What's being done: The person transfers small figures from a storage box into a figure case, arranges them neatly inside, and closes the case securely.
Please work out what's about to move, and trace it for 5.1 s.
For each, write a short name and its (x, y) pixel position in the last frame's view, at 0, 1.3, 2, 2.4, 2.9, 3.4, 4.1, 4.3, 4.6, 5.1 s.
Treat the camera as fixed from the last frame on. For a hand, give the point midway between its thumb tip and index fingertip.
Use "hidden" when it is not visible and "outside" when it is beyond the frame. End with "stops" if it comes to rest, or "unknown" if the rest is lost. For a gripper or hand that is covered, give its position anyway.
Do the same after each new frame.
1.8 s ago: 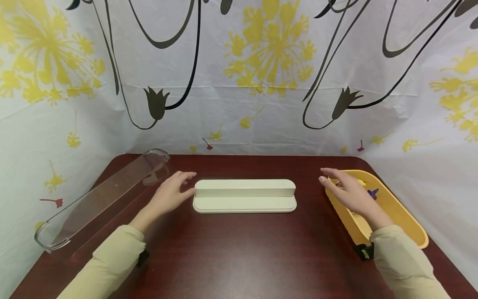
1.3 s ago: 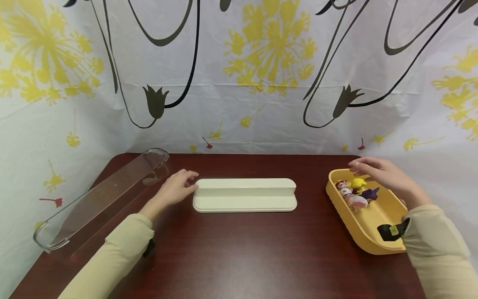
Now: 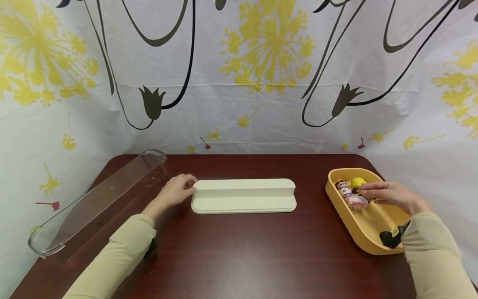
pink and white figure: (357, 202) (356, 202) (357, 201) (359, 199) (361, 189) (347, 178) (320, 169) (310, 169) (297, 169) (276, 173)
right hand: (365, 191) (359, 199) (361, 199) (366, 196) (366, 184) (353, 172) (324, 164) (314, 162) (300, 164) (279, 169)

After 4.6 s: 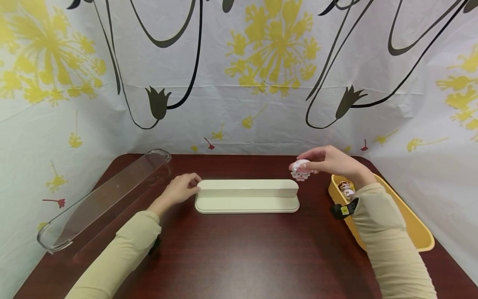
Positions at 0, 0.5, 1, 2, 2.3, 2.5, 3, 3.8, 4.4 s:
pink and white figure: (301, 169) (281, 174) (263, 180) (235, 193) (229, 197) (227, 197) (219, 200) (215, 200) (215, 199)
right hand: (304, 165) (283, 170) (265, 177) (237, 190) (231, 192) (229, 193) (220, 196) (215, 196) (215, 195)

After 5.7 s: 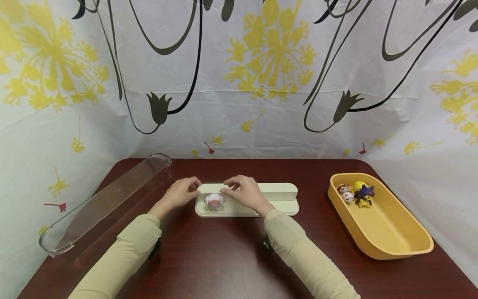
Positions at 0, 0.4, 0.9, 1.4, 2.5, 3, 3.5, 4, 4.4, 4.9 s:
right hand: (227, 187) (240, 181) (258, 175) (278, 166) (334, 156) (352, 163) (356, 176) (356, 183) (355, 188) (352, 193)

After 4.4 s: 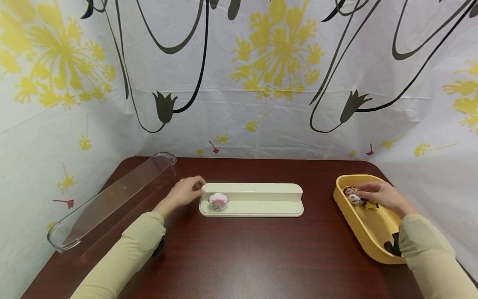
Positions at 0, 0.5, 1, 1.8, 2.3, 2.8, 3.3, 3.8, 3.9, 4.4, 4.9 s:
small white and blue figure: (355, 199) (354, 199) (354, 198) (354, 198) (356, 193) (355, 186) (351, 181) (342, 177) (339, 177) (326, 176) (310, 177)
right hand: (362, 189) (358, 195) (355, 196) (355, 197) (358, 190) (358, 183) (354, 177) (344, 174) (342, 174) (328, 173) (312, 174)

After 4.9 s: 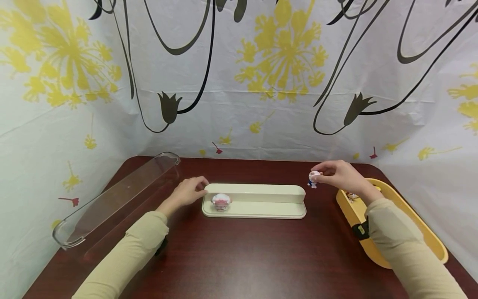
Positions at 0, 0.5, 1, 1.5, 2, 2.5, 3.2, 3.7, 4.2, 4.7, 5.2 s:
small white and blue figure: (314, 179) (301, 181) (290, 184) (278, 190) (265, 195) (253, 201) (246, 202) stops
right hand: (316, 176) (304, 178) (292, 182) (279, 188) (266, 194) (254, 200) (247, 201) (245, 201) (244, 202) (244, 201) (251, 195)

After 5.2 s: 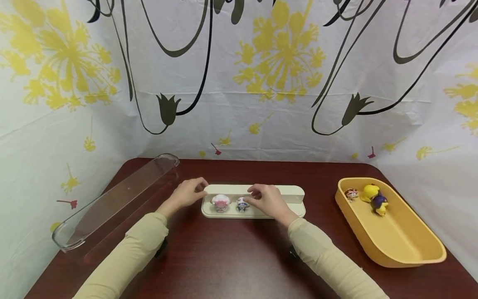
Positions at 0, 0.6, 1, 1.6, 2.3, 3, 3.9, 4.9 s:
right hand: (250, 195) (288, 166) (323, 154) (355, 164) (363, 177) (363, 185) (358, 191) (353, 191)

